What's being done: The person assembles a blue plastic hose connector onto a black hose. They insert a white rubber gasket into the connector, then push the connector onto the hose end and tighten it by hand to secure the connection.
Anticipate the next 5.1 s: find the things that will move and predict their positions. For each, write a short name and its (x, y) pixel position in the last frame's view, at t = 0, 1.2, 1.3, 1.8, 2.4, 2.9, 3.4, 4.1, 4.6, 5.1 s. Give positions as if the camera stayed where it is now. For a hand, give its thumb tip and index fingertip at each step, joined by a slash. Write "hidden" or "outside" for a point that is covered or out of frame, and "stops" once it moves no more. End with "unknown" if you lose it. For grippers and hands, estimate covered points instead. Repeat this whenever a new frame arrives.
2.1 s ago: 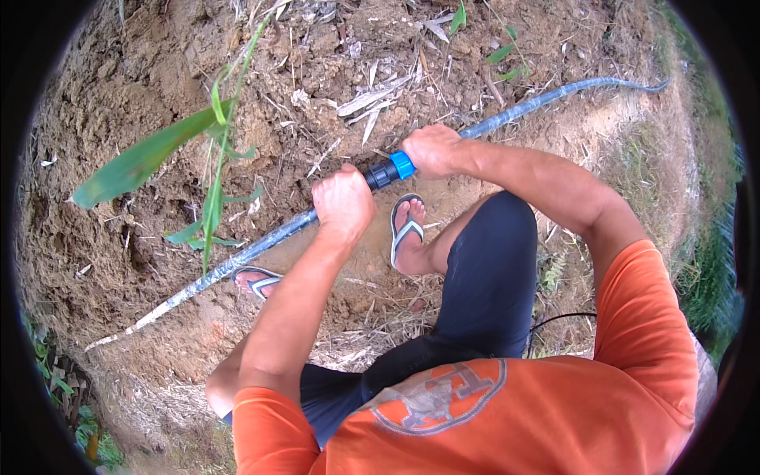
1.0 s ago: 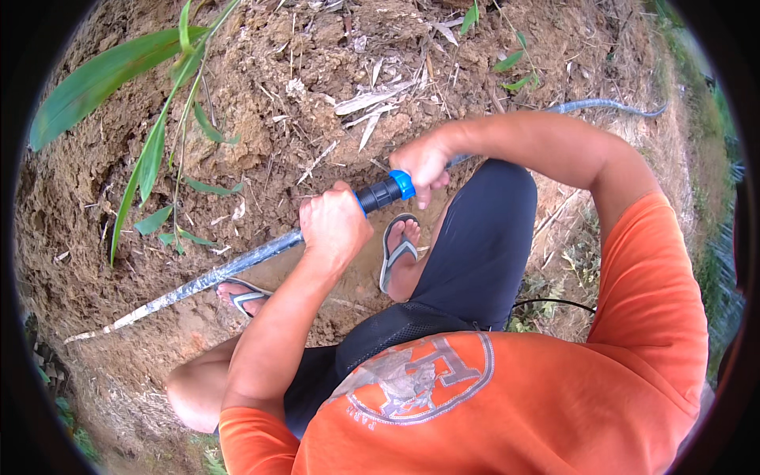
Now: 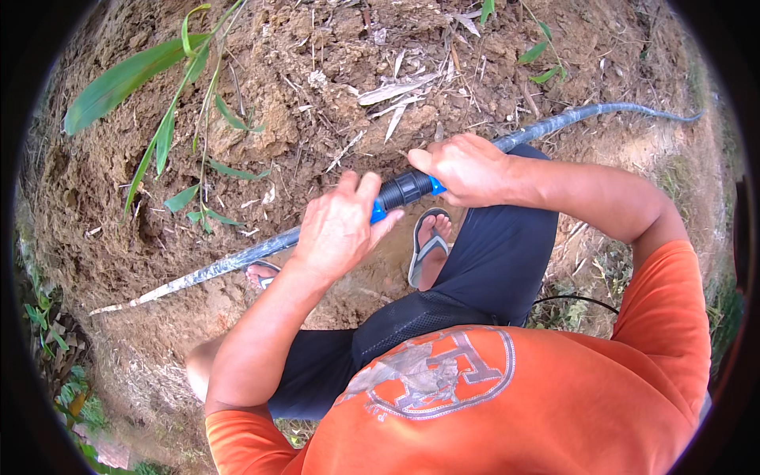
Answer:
muddy black hose: (232, 264) (215, 297) (218, 295) (216, 298) (218, 290) (220, 285) (220, 277) (216, 279) (220, 279) (226, 271)
black hose: (549, 125) (568, 116) (562, 112) (535, 108) stops
black threaded connector body: (404, 189) (413, 159) (401, 150) (383, 137) stops
blue connector nut: (376, 210) hidden hidden (326, 277) (323, 269) (317, 261) (323, 256) (317, 246) (321, 241) (330, 246)
blue connector nut: (436, 185) (452, 160) (442, 152) (425, 129) stops
white gasket ring: hidden (364, 250) (364, 249) (361, 255) (367, 246) (367, 240) (365, 230) (364, 233) (364, 228) (363, 219)
left hand: (389, 218)/(368, 173) (356, 276)/(343, 249) (358, 274)/(346, 249) (347, 275)/(327, 246) (343, 272)/(327, 246) (338, 265)/(320, 244) (341, 252)/(317, 232) (338, 249)/(315, 230) (339, 246)/(319, 228) (358, 242)/(352, 212)
right hand: (445, 182)/(427, 167) (429, 205)/(401, 132) (422, 203)/(400, 132) (355, 292)/(350, 247) (355, 269)/(360, 244) (355, 261)/(359, 231) (355, 262)/(340, 230) (363, 248)/(351, 230) (376, 240)/(353, 223) (386, 240)/(359, 198)

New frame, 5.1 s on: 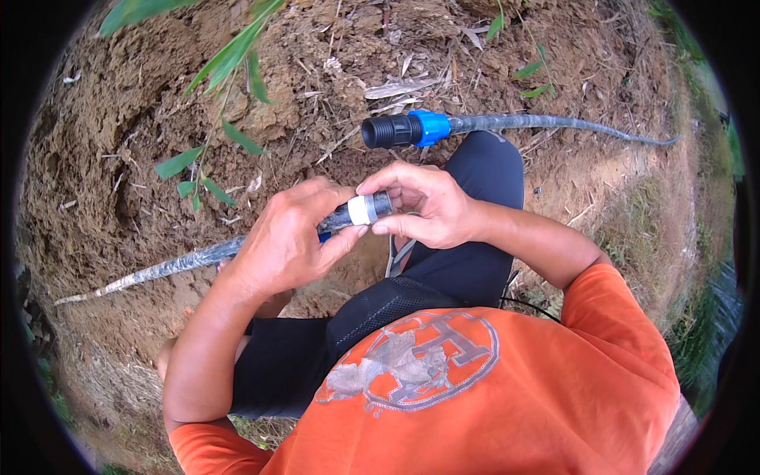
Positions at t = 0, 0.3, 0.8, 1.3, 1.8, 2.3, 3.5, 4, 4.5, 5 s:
muddy black hose: (211, 254) (211, 253) (207, 257) (206, 254) (201, 261) (219, 258) (223, 258) (236, 247) (215, 254) (185, 242)
black hose: (525, 120) (525, 120) (525, 120) (525, 120) (525, 120) (525, 120) (544, 121) (568, 132) (568, 132) (563, 120)
black threaded connector body: (389, 131) (389, 131) (389, 131) (389, 131) (389, 131) (389, 131) (382, 134) (411, 166) (419, 167) (399, 139)
blue connector nut: (323, 235) hidden hidden hidden (341, 222) (360, 223) (364, 218) (372, 207) (353, 204) (337, 158)
blue connector nut: (430, 127) (430, 127) (430, 127) (430, 127) (430, 127) (430, 127) (423, 130) (460, 159) (474, 156) (455, 133)
left hand: (352, 233)/(348, 202) (349, 228)/(346, 188) (353, 233)/(349, 191) (354, 238)/(342, 159) (354, 260)/(367, 163) (373, 248)/(349, 212) (400, 223)/(353, 176) (395, 222)/(370, 183) (357, 231)/(349, 188) (347, 186)/(336, 153)
right hand: (380, 233)/(356, 189) (366, 226)/(352, 186) (370, 234)/(365, 201) (372, 229)/(366, 194) (375, 237)/(373, 205) (379, 233)/(373, 206) (417, 156)/(415, 118) (443, 185)/(439, 148) (448, 188)/(422, 137) (430, 158)/(407, 126)

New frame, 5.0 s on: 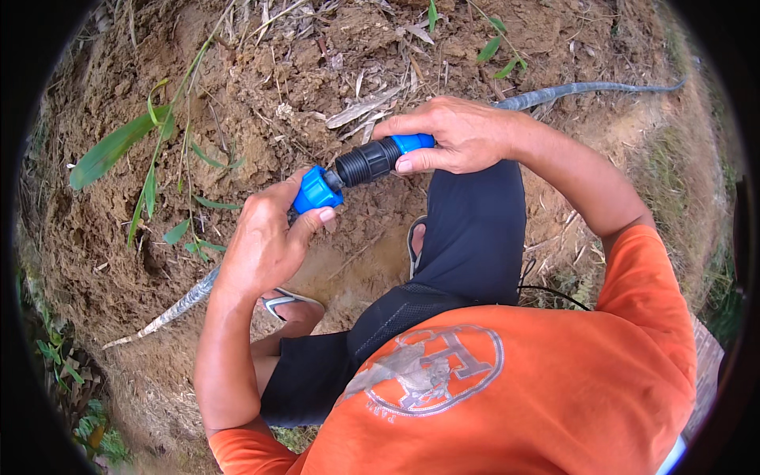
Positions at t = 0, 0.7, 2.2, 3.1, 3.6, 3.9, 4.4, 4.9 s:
muddy black hose: (199, 291) (209, 290) (263, 279) (259, 284) (264, 281) (234, 296) (260, 280) (267, 271)
black hose: (541, 95) (533, 100) (534, 111) (542, 109) (539, 109) (537, 111) (540, 114) (534, 132)
black threaded connector body: (366, 163) (369, 174) (386, 210) (388, 212) (387, 209) (386, 210) (391, 210) (391, 214)
blue connector nut: (316, 192) (327, 202) (376, 219) (376, 223) (381, 226) (366, 216) (374, 222) (381, 228)
left hand: (328, 217)/(315, 188) (337, 222)/(330, 201) (376, 229)/(367, 227) (376, 232)/(364, 208) (384, 236)/(365, 221) (377, 229)/(360, 218) (373, 220)/(361, 211) (371, 227)/(365, 223)
right hand: (401, 173)/(378, 144) (399, 183)/(382, 159) (408, 215)/(399, 195) (407, 219)/(403, 201) (407, 219)/(402, 202) (409, 218)/(403, 199) (410, 220)/(401, 200) (410, 230)/(410, 215)

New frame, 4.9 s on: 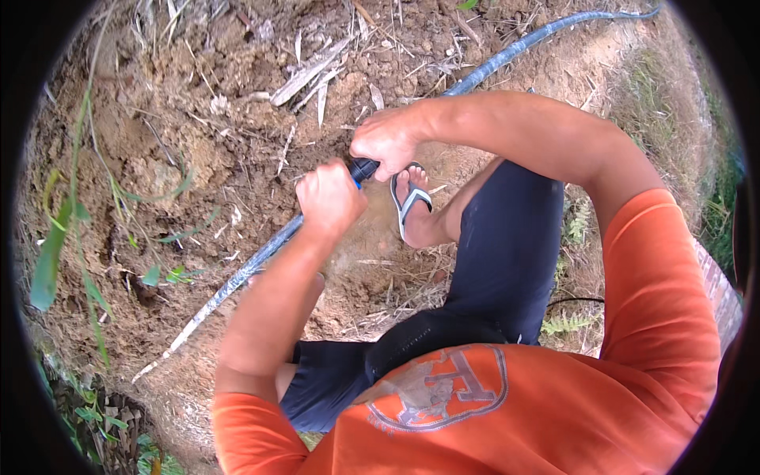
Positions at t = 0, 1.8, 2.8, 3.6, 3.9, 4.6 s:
muddy black hose: (252, 266) (262, 296) (235, 331) (413, 387) stops
black hose: (505, 56) (455, 101) (542, 89) (525, 77) (527, 73) (526, 61)
black threaded connector body: (363, 167) (366, 182) (347, 179) (490, 184) stops
blue connector nut: (356, 184) hidden hidden (493, 203) stops
blue connector nut: hidden (382, 165) (465, 164) (437, 147) (436, 140) (438, 114)
white gasket ring: hidden hidden (447, 185) (421, 163) (424, 157) (432, 132)
left hand: (346, 186)/(338, 183) (365, 203)/(347, 183) (351, 196)/(326, 179) (442, 203)/(409, 132) (435, 173)/(410, 150) (431, 140)/(401, 122)
right hand: (387, 180)/(384, 165) (365, 159)/(376, 175) (487, 136)/(466, 127) (451, 113)/(443, 118) (451, 108)/(445, 118) (458, 74)/(448, 88)

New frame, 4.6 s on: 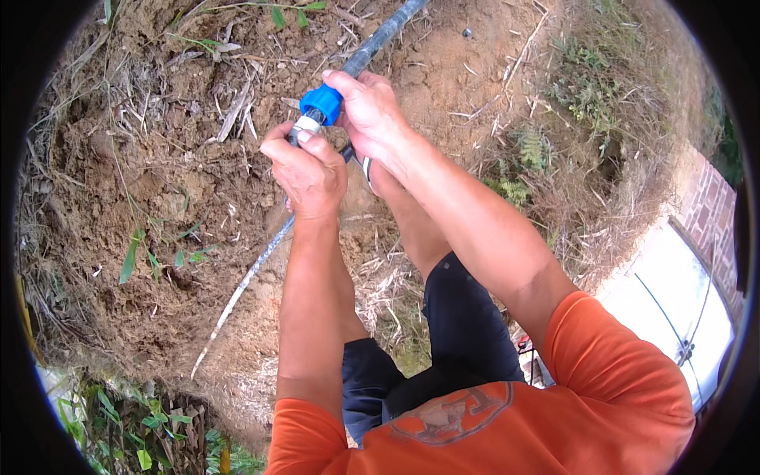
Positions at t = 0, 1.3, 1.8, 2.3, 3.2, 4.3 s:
black hose: (386, 31) (387, 30) (382, 29) (379, 29) (384, 34) (390, 48)
blue connector nut: (322, 104) (342, 73) (327, 80) (335, 68) (338, 78) (332, 126)
white gasket ring: (308, 125) (312, 129) (308, 119) (303, 121) (314, 134) (326, 142)
left hand: (306, 132)/(286, 126) (300, 112)/(310, 122) (326, 109)/(307, 110) (317, 117)/(298, 117) (311, 117)/(315, 120) (314, 130)/(327, 137)
right hand: (323, 73)/(329, 81) (325, 67)/(337, 72) (320, 66)/(326, 76) (320, 65)/(326, 74) (322, 72)/(331, 79) (332, 100)/(327, 119)

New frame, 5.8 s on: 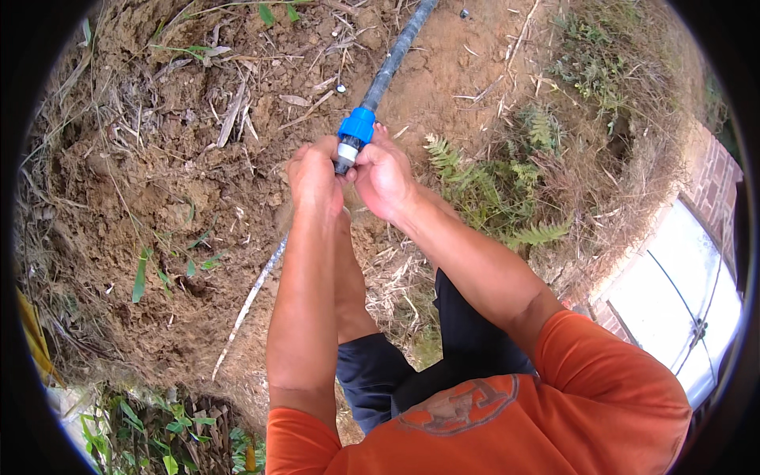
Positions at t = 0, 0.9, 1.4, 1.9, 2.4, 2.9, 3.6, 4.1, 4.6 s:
muddy black hose: (264, 275) (264, 275) (264, 275) (264, 275) (264, 275) (279, 249) (260, 309) (258, 293) (260, 287)
black hose: (397, 53) (380, 56) (379, 56) (397, 44) (391, 59) (410, 65) (418, 47) (399, 27) (392, 35)
black threaded connector body: hidden hidden hidden hidden hidden (352, 149) (330, 207) (321, 172) (317, 162)
blue connector nut: hidden hidden hidden hidden hidden (341, 163) (315, 230) (309, 195) (306, 184)
blue connector nut: (357, 126) (346, 111) (342, 115) (379, 72) (345, 154) (371, 166) (372, 157) (343, 131) (336, 132)
white gasket ring: (347, 152) (334, 152) (327, 152) (342, 154) hidden hidden hidden hidden hidden
left hand: (335, 141)/(332, 145) (325, 130)/(328, 132) (308, 139)/(318, 142) (323, 142)/(335, 142) (303, 133)/(320, 136) (348, 179)/(329, 167) (331, 238)/(302, 232) (328, 204)/(301, 204) (325, 190)/(301, 196)
right hand: (354, 153)/(346, 134) (340, 145)/(329, 130) (331, 150)/(324, 135) (394, 66)/(364, 77) (352, 134)/(345, 149) (382, 143)/(363, 137) (381, 136)/(368, 133) (344, 117)/(344, 119) (336, 119)/(341, 117)

